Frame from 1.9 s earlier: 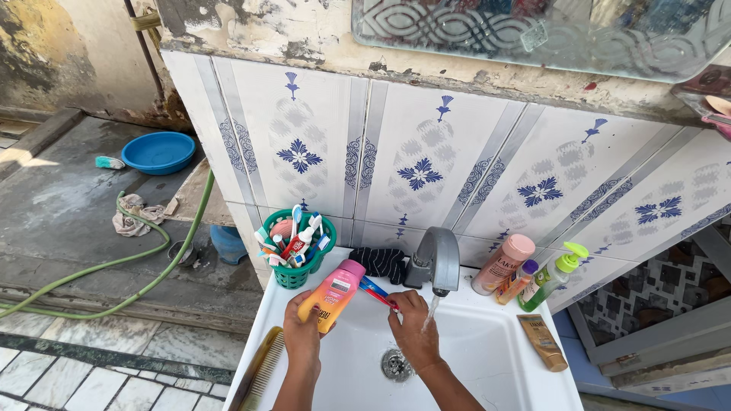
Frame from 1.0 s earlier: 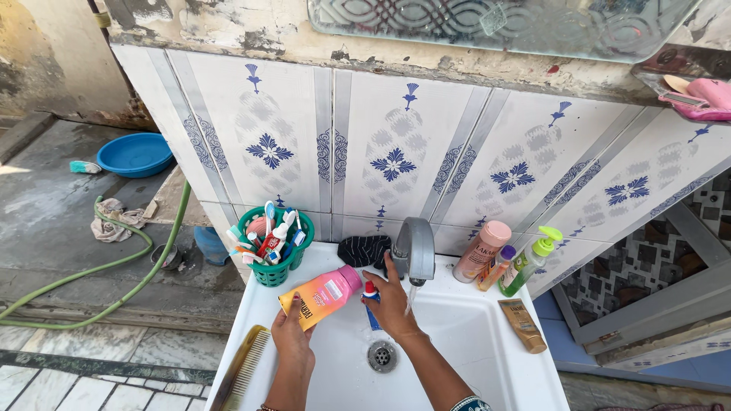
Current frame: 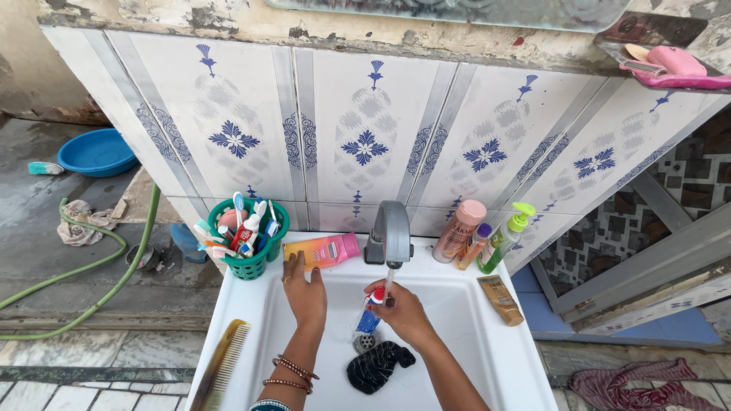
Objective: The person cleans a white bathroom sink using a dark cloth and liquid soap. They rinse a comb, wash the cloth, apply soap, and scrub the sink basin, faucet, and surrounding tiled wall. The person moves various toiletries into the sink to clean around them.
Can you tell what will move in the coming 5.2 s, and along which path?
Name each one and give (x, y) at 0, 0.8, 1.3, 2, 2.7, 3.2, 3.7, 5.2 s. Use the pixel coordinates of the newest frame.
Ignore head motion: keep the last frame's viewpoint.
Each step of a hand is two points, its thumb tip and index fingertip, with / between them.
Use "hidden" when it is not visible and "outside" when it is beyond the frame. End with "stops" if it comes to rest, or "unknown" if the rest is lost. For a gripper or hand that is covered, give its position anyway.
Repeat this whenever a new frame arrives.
blue and red toothpaste tube: (371, 314) (365, 296) (335, 304) (265, 196) (277, 198) (352, 310) (362, 339) (454, 329)
left hand: (315, 269)/(300, 251) (370, 305)/(368, 300) (347, 318)/(351, 315) (307, 350)/(310, 354) (308, 312)/(309, 307) (329, 293)/(344, 279) (348, 323)/(373, 360) (387, 312)/(386, 331)
right hand: (369, 310)/(369, 294) (367, 302)/(371, 287) (336, 297)/(332, 280) (272, 192)/(269, 175) (284, 187)/(286, 173) (369, 301)/(366, 282) (372, 315)/(372, 298) (466, 321)/(465, 303)

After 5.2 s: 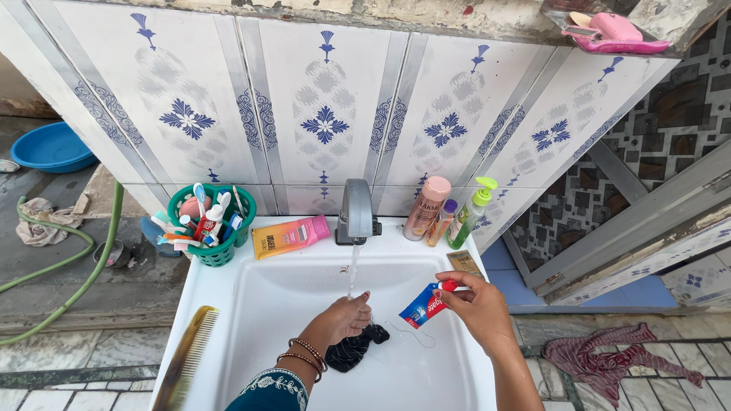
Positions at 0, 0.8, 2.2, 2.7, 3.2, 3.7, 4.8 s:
blue and red toothpaste tube: (427, 304) (346, 300) (357, 294) (254, 192) (235, 183) (220, 186) (220, 186)
yellow-brown comb: (187, 360) (187, 360) (187, 360) (187, 360) (196, 341) (199, 339) (356, 314)
left hand: (367, 293)/(367, 312) (340, 301)/(357, 320) (349, 309)/(360, 314) (323, 339)/(312, 320) (219, 359)/(190, 328) (212, 360)/(194, 337) (361, 280)/(363, 282)
right hand: (439, 295)/(438, 279) (345, 290)/(341, 277) (368, 289)/(359, 272) (279, 187)/(274, 164) (246, 185)/(246, 167) (265, 210)/(267, 182) (359, 263)/(353, 261)

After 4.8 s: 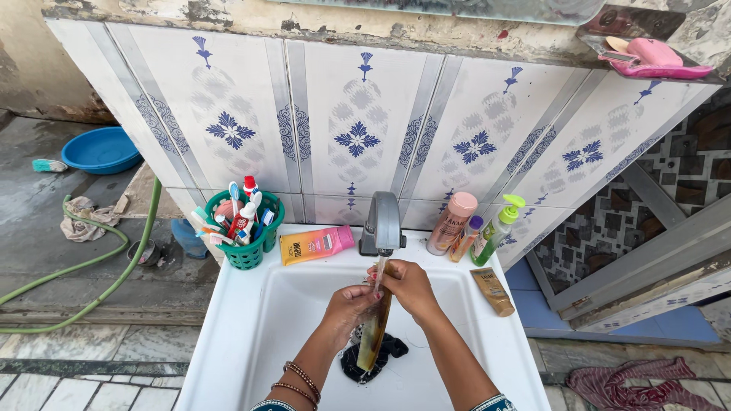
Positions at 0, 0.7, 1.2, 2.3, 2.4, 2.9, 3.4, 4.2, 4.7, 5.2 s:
yellow-brown comb: (373, 325) (377, 298) (371, 295) (372, 288) (371, 287) (366, 300) (363, 321) (308, 308) (301, 293) (264, 195)
left hand: (378, 292)/(380, 293) (382, 315)/(384, 312) (373, 318)/(382, 320) (372, 335)/(372, 331) (372, 339)/(371, 332) (366, 289)/(371, 282) (374, 312)/(376, 308) (259, 310)/(271, 305) (265, 305)/(280, 294) (281, 273)/(221, 275)
right hand: (377, 275)/(370, 272) (380, 270)/(378, 264) (365, 289)/(365, 290) (367, 295)/(364, 292) (369, 291)/(365, 287) (376, 314)/(384, 286) (378, 296)/(383, 272) (315, 325)/(313, 308) (325, 309)/(322, 295) (287, 187)/(287, 174)

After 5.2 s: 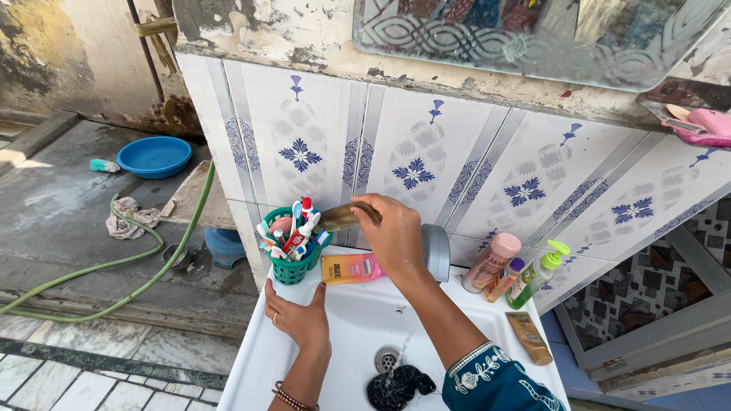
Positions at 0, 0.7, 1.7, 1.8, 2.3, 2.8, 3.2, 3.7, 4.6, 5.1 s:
blue and red toothpaste tube: (306, 212) (306, 212) (316, 151) (285, 44) hidden outside hidden hidden hidden hidden
dark striped cloth: (397, 387) (397, 387) (397, 387) (397, 387) (397, 387) (397, 387) (397, 387) (397, 387) (399, 383) (398, 370)
yellow-brown comb: (345, 216) (314, 215) (278, 160) (216, 11) hidden hidden hidden hidden hidden hidden
green toothbrush holder basket with brushes: (294, 245) (290, 242) (263, 223) (223, 144) outside outside outside hidden hidden hidden
left hand: (326, 289)/(271, 283) (309, 264)/(265, 249) (229, 258)/(220, 175) (165, 168)/(150, 68) unknown
right hand: (356, 211)/(357, 199) (319, 214)/(316, 203) (286, 273)/(329, 140) (248, 195)/(308, 42) unknown

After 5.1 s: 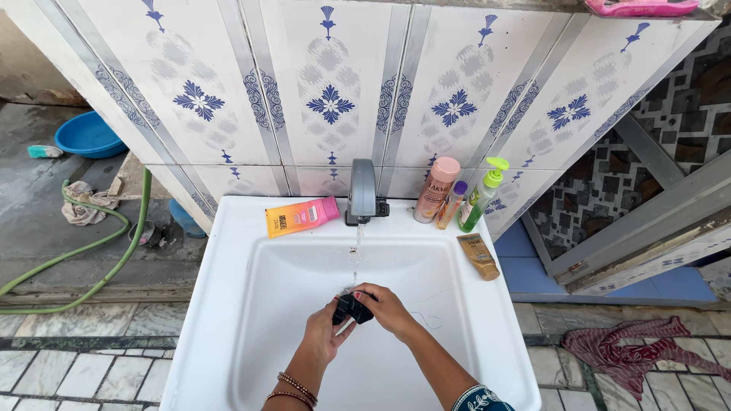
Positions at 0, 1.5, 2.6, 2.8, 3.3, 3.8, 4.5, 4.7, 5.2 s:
dark striped cloth: (353, 308) (338, 301) (340, 297) (331, 300) (314, 310) (320, 314) (326, 318) stops
left hand: (334, 299)/(343, 302) (321, 294)/(333, 295) (323, 292)/(336, 302) (315, 290)/(329, 300) (304, 304)/(311, 317) (310, 311)/(316, 322) (317, 305)/(320, 319) (324, 307)/(322, 320) (314, 303)/(319, 317)
right hand: (357, 295)/(350, 296) (358, 276)/(355, 277) (352, 285)/(348, 288) (367, 288)/(367, 290) (351, 389)/(355, 358) (383, 337)/(383, 303) (374, 313)/(372, 313) (350, 306)/(347, 304) (338, 308)/(333, 306)

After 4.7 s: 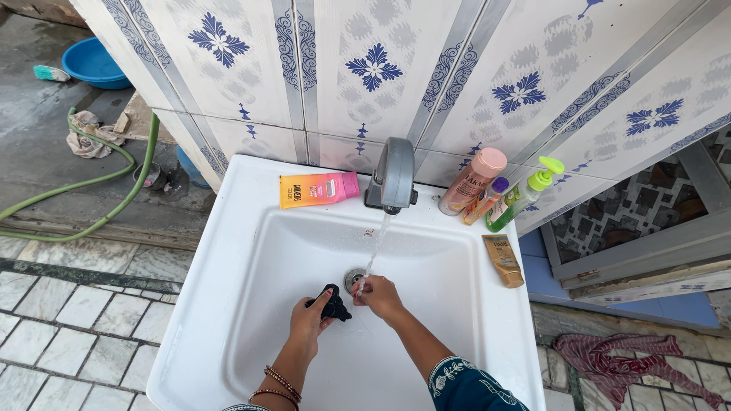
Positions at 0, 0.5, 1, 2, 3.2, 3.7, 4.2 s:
dark striped cloth: (332, 304) (331, 300) (324, 303) (319, 304) (303, 299) stops
left hand: (330, 291)/(326, 303) (320, 285)/(323, 300) (317, 287)/(318, 302) (311, 287)/(310, 302) (362, 293)/(369, 288) (362, 295)/(365, 291) (360, 294)/(362, 290)
right hand: (357, 293)/(354, 291) (345, 296)/(341, 293) (355, 287)/(355, 287) (358, 296)/(364, 294) (392, 309)/(387, 309) (392, 322)/(394, 322) (420, 312)/(421, 315)

